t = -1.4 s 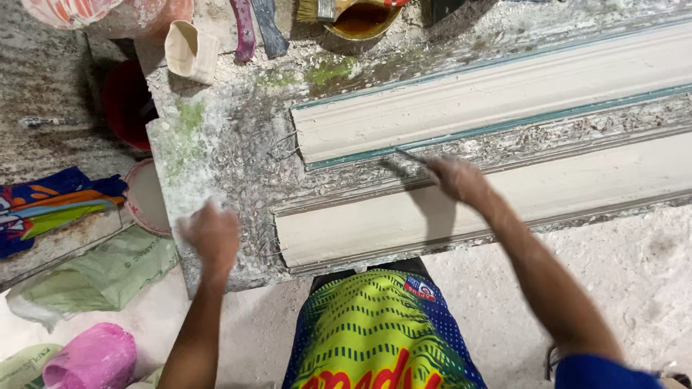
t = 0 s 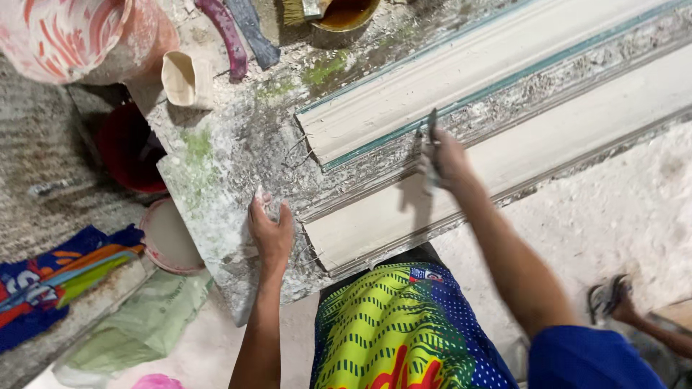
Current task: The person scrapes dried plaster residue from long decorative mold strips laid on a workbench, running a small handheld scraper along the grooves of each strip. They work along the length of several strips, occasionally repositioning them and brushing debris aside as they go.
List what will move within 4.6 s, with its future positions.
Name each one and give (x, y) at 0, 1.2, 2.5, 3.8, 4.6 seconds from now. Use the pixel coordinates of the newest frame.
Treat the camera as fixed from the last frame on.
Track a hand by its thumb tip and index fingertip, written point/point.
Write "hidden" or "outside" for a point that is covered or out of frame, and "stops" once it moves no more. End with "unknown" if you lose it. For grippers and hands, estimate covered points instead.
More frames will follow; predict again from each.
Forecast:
small dark metal scraper: (430, 138) (333, 160) (450, 105) outside outside
left hand: (283, 205)/(261, 192) (268, 190)/(247, 172) (382, 100)/(352, 92) (569, 27)/(520, 6) (587, 5)/outside
right hand: (439, 126)/(428, 136) (339, 145)/(351, 144) (470, 82)/(465, 89) outside outside

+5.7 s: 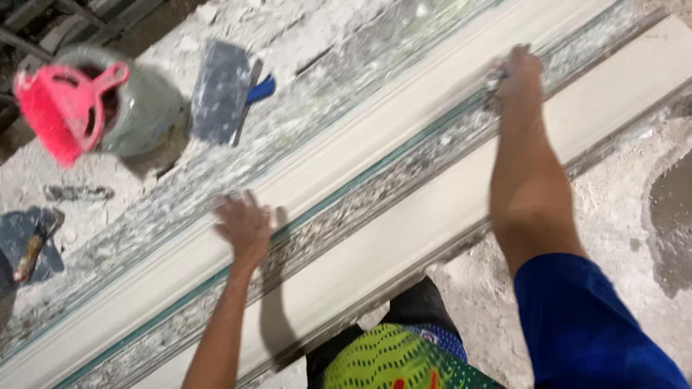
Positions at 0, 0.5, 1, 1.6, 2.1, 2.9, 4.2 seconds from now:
small dark metal scraper: (500, 78) (320, 203) (453, 111) (452, 110) (597, 4) (555, 47) (577, 39)
left hand: (269, 203)/(234, 184) (292, 185)/(263, 168) (299, 184)/(271, 166) (288, 185)/(257, 167) (413, 114)/(390, 91) (427, 97)/(395, 83) (427, 97)/(397, 81)
right hand: (510, 33)/(500, 44) (343, 165)/(363, 160) (459, 71)/(453, 83) (458, 79)/(449, 93) outside (582, 6)/(572, 15) (599, 5)/(588, 9)

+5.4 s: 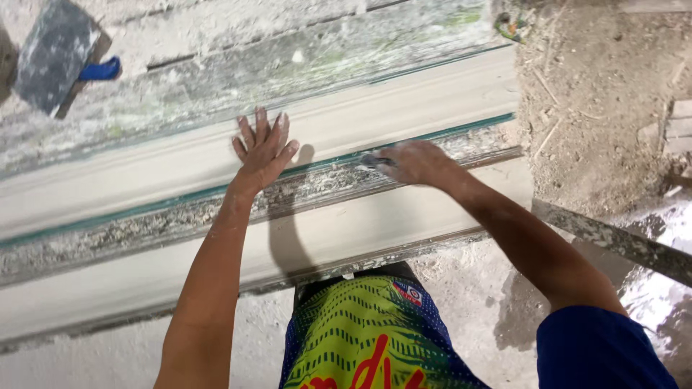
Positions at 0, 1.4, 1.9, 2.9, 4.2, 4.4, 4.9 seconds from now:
small dark metal scraper: (381, 161) (353, 160) (337, 161) (534, 105) (501, 11) outside (502, 25)
left hand: (298, 144)/(283, 115) (233, 162)/(218, 140) (226, 227)/(215, 214) (273, 235)/(261, 225) (288, 245)/(275, 236) stops
right hand: (378, 167)/(370, 154) (355, 164)/(329, 160) (338, 164)/(354, 167) (522, 92)/(538, 102) outside/(506, 0) outside outside/(502, 1)

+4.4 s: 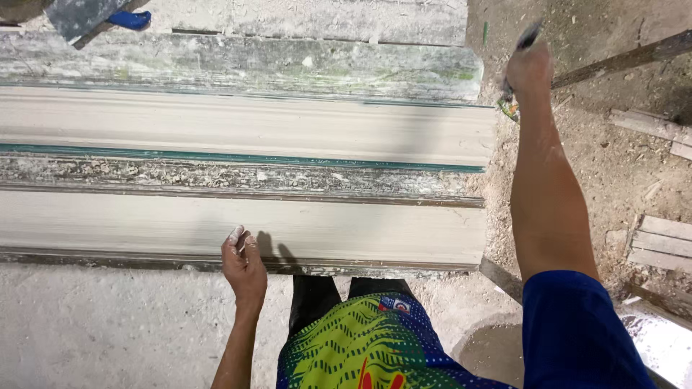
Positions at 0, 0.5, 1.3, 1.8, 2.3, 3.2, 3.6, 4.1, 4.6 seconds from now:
small dark metal scraper: (521, 56) (491, 106) (435, 169) (279, 158) (454, 169) (427, 158) (276, 141) (89, 115) outside
left hand: (250, 241)/(240, 230) (250, 241)/(242, 229) (238, 251)/(229, 242) (224, 255)/(215, 247) (234, 261)/(223, 252) (226, 252)/(218, 242) (168, 250)/(160, 241) (30, 286)/(22, 279) outside
right hand: (506, 57)/(508, 58) (487, 81)/(495, 87) (437, 177)/(431, 159) (271, 157)/(279, 161) (455, 173)/(450, 160) (431, 165)/(429, 154) (276, 145)/(285, 140) (77, 118)/(97, 113) outside

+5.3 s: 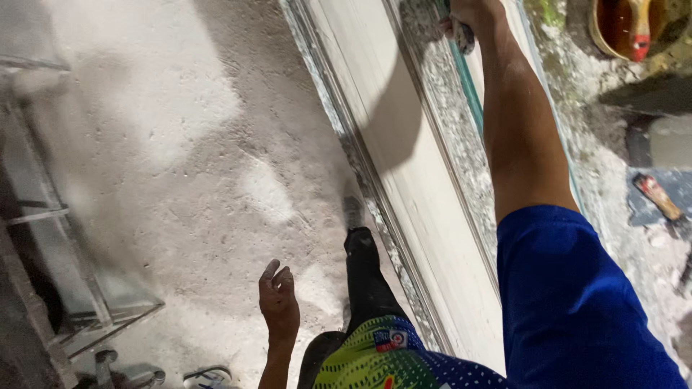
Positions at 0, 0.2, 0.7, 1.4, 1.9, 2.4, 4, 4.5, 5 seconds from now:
small dark metal scraper: (462, 30) (477, 70) (554, 296) outside outside outside outside outside outside
left hand: (288, 275)/(276, 262) (300, 283)/(289, 269) (349, 359)/(338, 337) outside outside outside outside outside outside
right hand: (434, 34)/(446, 23) (463, 92)/(475, 74) (557, 279)/(545, 288) outside outside outside outside outside outside

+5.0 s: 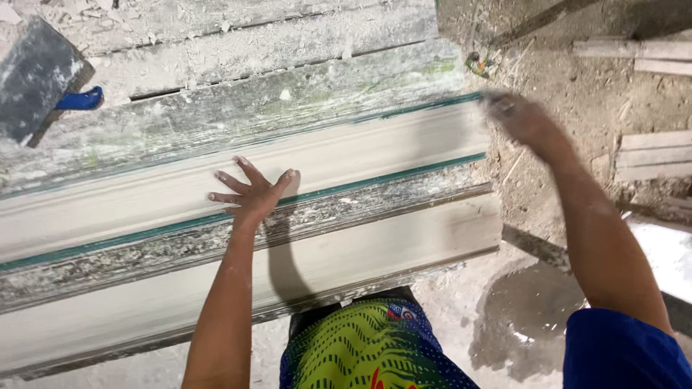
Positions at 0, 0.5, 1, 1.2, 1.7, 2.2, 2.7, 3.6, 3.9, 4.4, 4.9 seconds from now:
small dark metal scraper: (497, 102) (523, 114) (481, 109) (468, 105) (346, 126) (321, 129) (332, 120) (225, 133) (428, 96) (212, 137) outside
left hand: (292, 175)/(239, 161) (287, 177)/(233, 164) (282, 176)/(227, 164) (281, 173)/(226, 160) (254, 174)/(201, 167) (235, 179)/(164, 179) (240, 183)/(162, 177) (235, 178)/(150, 179) (238, 175)/(153, 174) (242, 173)/(168, 168) (160, 206)/(148, 186)
right hand: (486, 107)/(486, 97) (515, 115)/(512, 113) (481, 116)/(478, 104) (458, 117)/(456, 105) (346, 136)/(340, 128) (318, 143)/(311, 130) (331, 130)/(330, 120) (220, 143)/(246, 137) (413, 105)/(416, 92) (208, 143)/(218, 132) outside/(21, 172)

